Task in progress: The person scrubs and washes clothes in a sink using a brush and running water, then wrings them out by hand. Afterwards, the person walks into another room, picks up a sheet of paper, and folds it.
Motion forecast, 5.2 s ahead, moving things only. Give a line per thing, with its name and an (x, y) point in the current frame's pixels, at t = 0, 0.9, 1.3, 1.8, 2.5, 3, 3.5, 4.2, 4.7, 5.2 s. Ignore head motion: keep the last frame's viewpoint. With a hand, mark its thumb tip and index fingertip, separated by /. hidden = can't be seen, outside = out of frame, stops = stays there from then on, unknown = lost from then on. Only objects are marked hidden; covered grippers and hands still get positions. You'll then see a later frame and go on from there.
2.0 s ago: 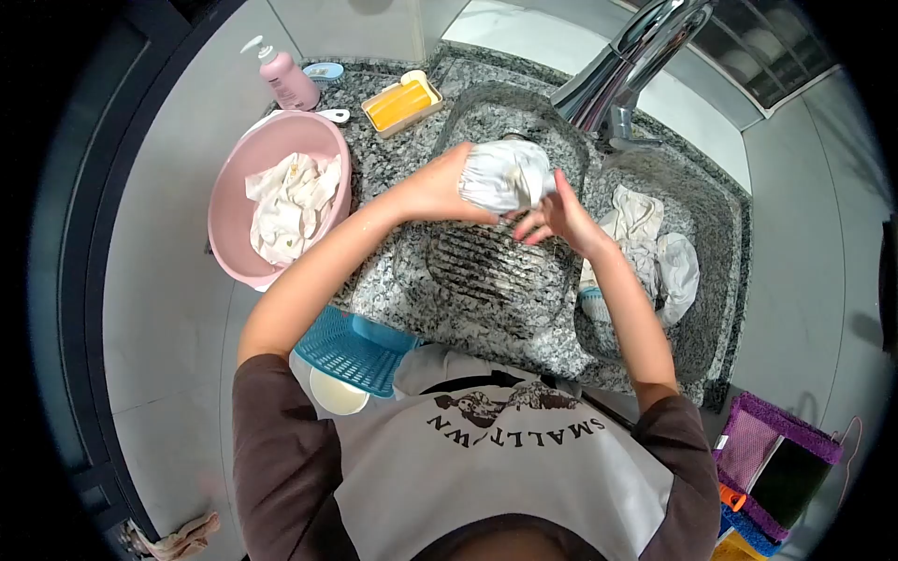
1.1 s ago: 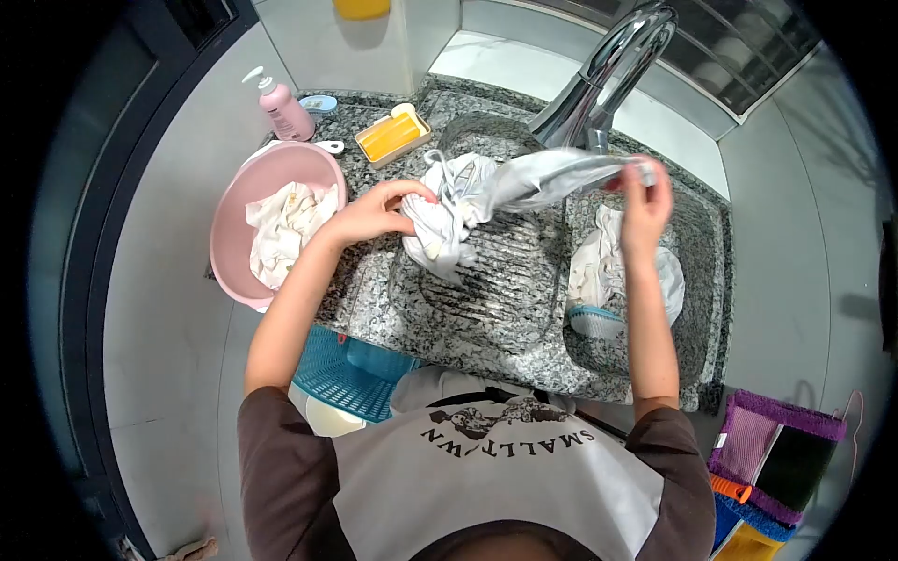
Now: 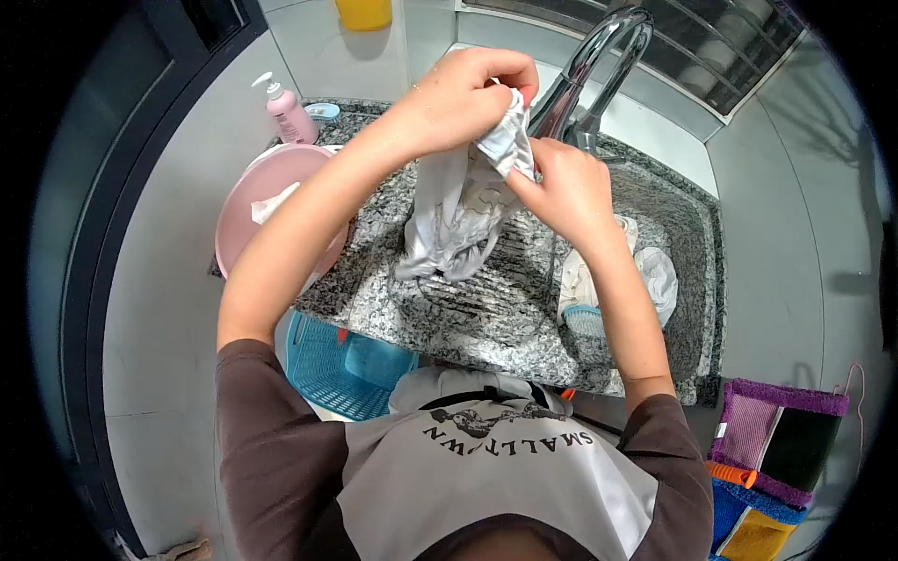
white printed garment: (463, 203) (494, 122) (495, 86) (389, 77) (295, 220) stops
crumpled white-grey garment: (655, 280) (655, 280) (655, 280) (655, 280) (655, 280) (655, 280) (655, 280) (655, 280) (656, 278) (698, 247)
left hand: (500, 97)/(515, 102) (375, 36)/(383, 42) outside unknown
right hand: (502, 182)/(526, 166) (652, 9)/(662, 46) outside unknown

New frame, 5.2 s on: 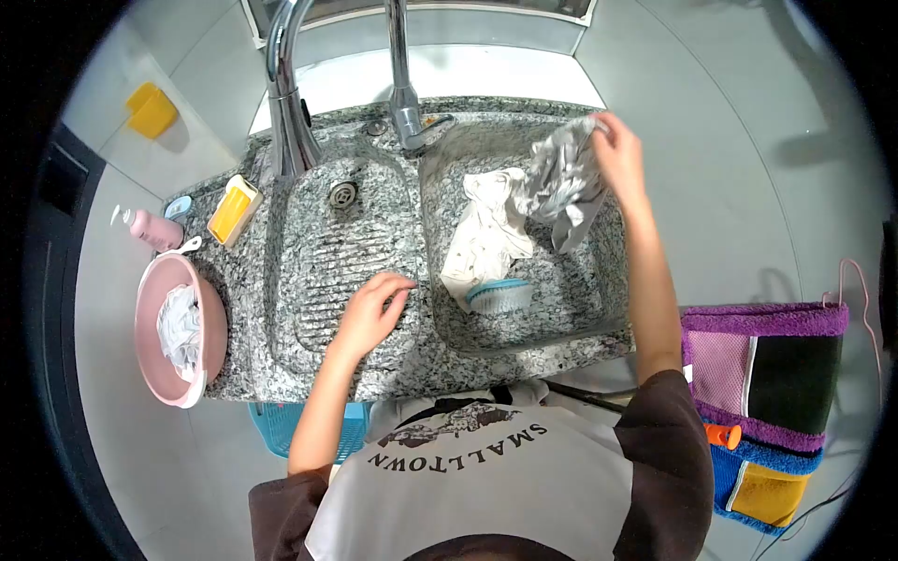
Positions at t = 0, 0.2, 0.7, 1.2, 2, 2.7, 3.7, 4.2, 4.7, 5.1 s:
crumpled white-grey garment: (564, 180) (532, 172) (422, 291) (415, 293) (421, 293) (417, 289) (460, 307) hidden hidden hidden
left hand: (403, 295)/(408, 286) (458, 266)/(446, 222) (345, 285)/(349, 276) (338, 310)/(346, 305) (338, 308)/(347, 304) (338, 295)/(344, 289) (427, 389)/(442, 373) outside outside outside
right hand: (598, 130)/(591, 117) (578, 137)/(566, 116) (590, 429)/(575, 385) outside outside (547, 339)/(541, 339) (509, 511)/(506, 507) outside outside outside

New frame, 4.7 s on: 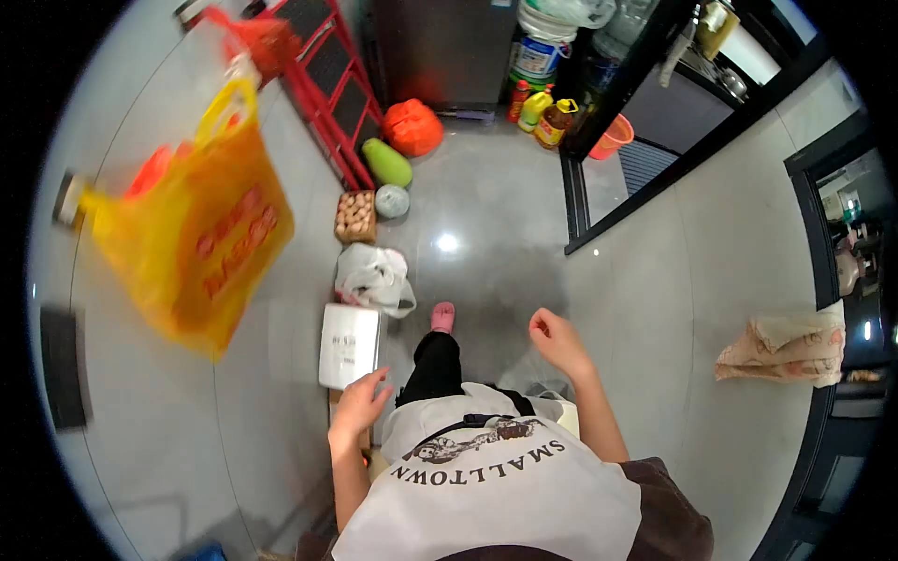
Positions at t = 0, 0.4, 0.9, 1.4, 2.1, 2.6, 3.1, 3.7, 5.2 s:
left hand: (390, 388)/(387, 368) (464, 169)/(467, 161) (574, 98)/(575, 97) (655, 84)/(656, 87) (746, 131)/(745, 134) (777, 149)/(775, 149) (798, 177)/(797, 178) (806, 178)/(805, 178) (815, 182)/(813, 181)
right hand: (534, 328)/(534, 328) (609, 221)/(609, 223) (653, 132)/(653, 135) (711, 126)/(710, 124) (779, 182)/(778, 180) (791, 179)/(789, 180) (810, 216)/(809, 216) (816, 196)/(815, 196) (822, 178)/(821, 178)

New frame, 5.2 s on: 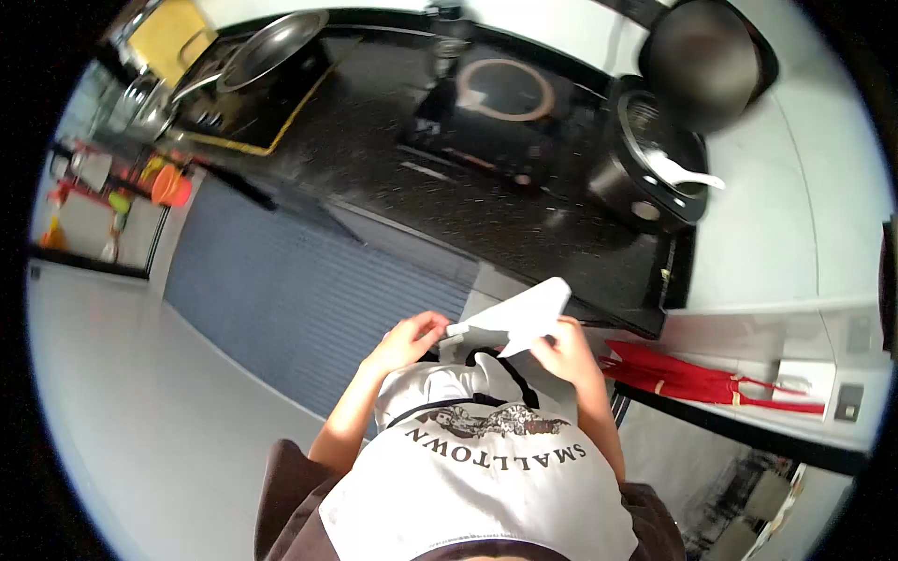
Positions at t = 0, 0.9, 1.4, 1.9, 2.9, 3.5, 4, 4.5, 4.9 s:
white sheet of paper: (522, 314) (158, 282) (135, 249) (101, 234) (88, 207) (80, 189) (65, 239) (57, 284) (50, 325)
left hand: (442, 331)/(445, 324) (158, 306)/(158, 306) (130, 261)/(132, 261) (98, 240)/(99, 239) (77, 253)/(80, 252) (70, 218)/(72, 216) (69, 275)/(70, 275) (61, 302)/(63, 303) (55, 329)/(55, 325)
right hand: (529, 338)/(526, 332) (157, 272)/(159, 269) (134, 239)/(135, 241) (103, 231)/(103, 227) (87, 203)/(89, 207) (79, 184)/(80, 187) (63, 235)/(65, 238) (55, 280)/(57, 284) (48, 321)/(50, 326)

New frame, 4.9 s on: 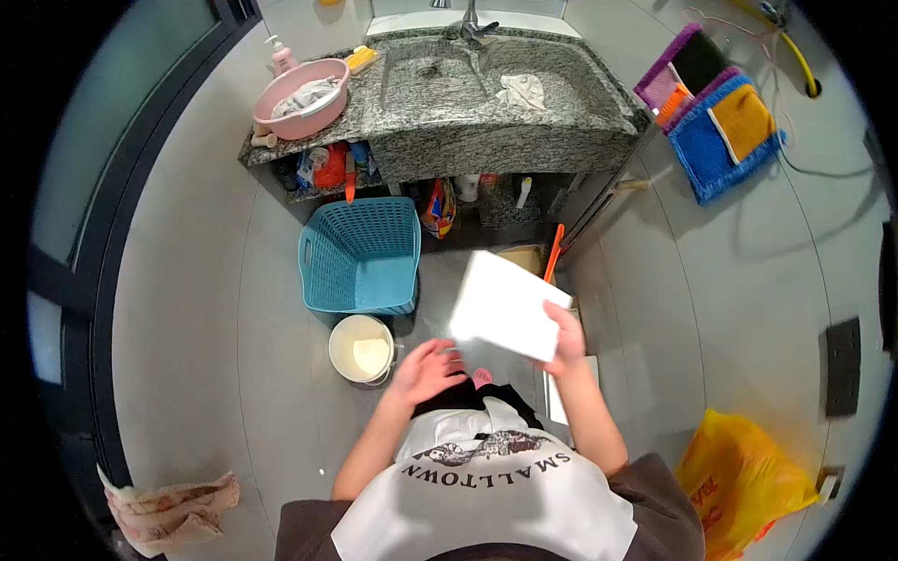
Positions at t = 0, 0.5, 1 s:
white sheet of paper: (509, 306) (412, 148) (437, 73)
left hand: (431, 337)/(457, 348) (419, 137)/(459, 146) (431, 58)/(468, 68)
right hand: (546, 304)/(516, 297) (436, 121)/(415, 141) (451, 64)/(454, 69)

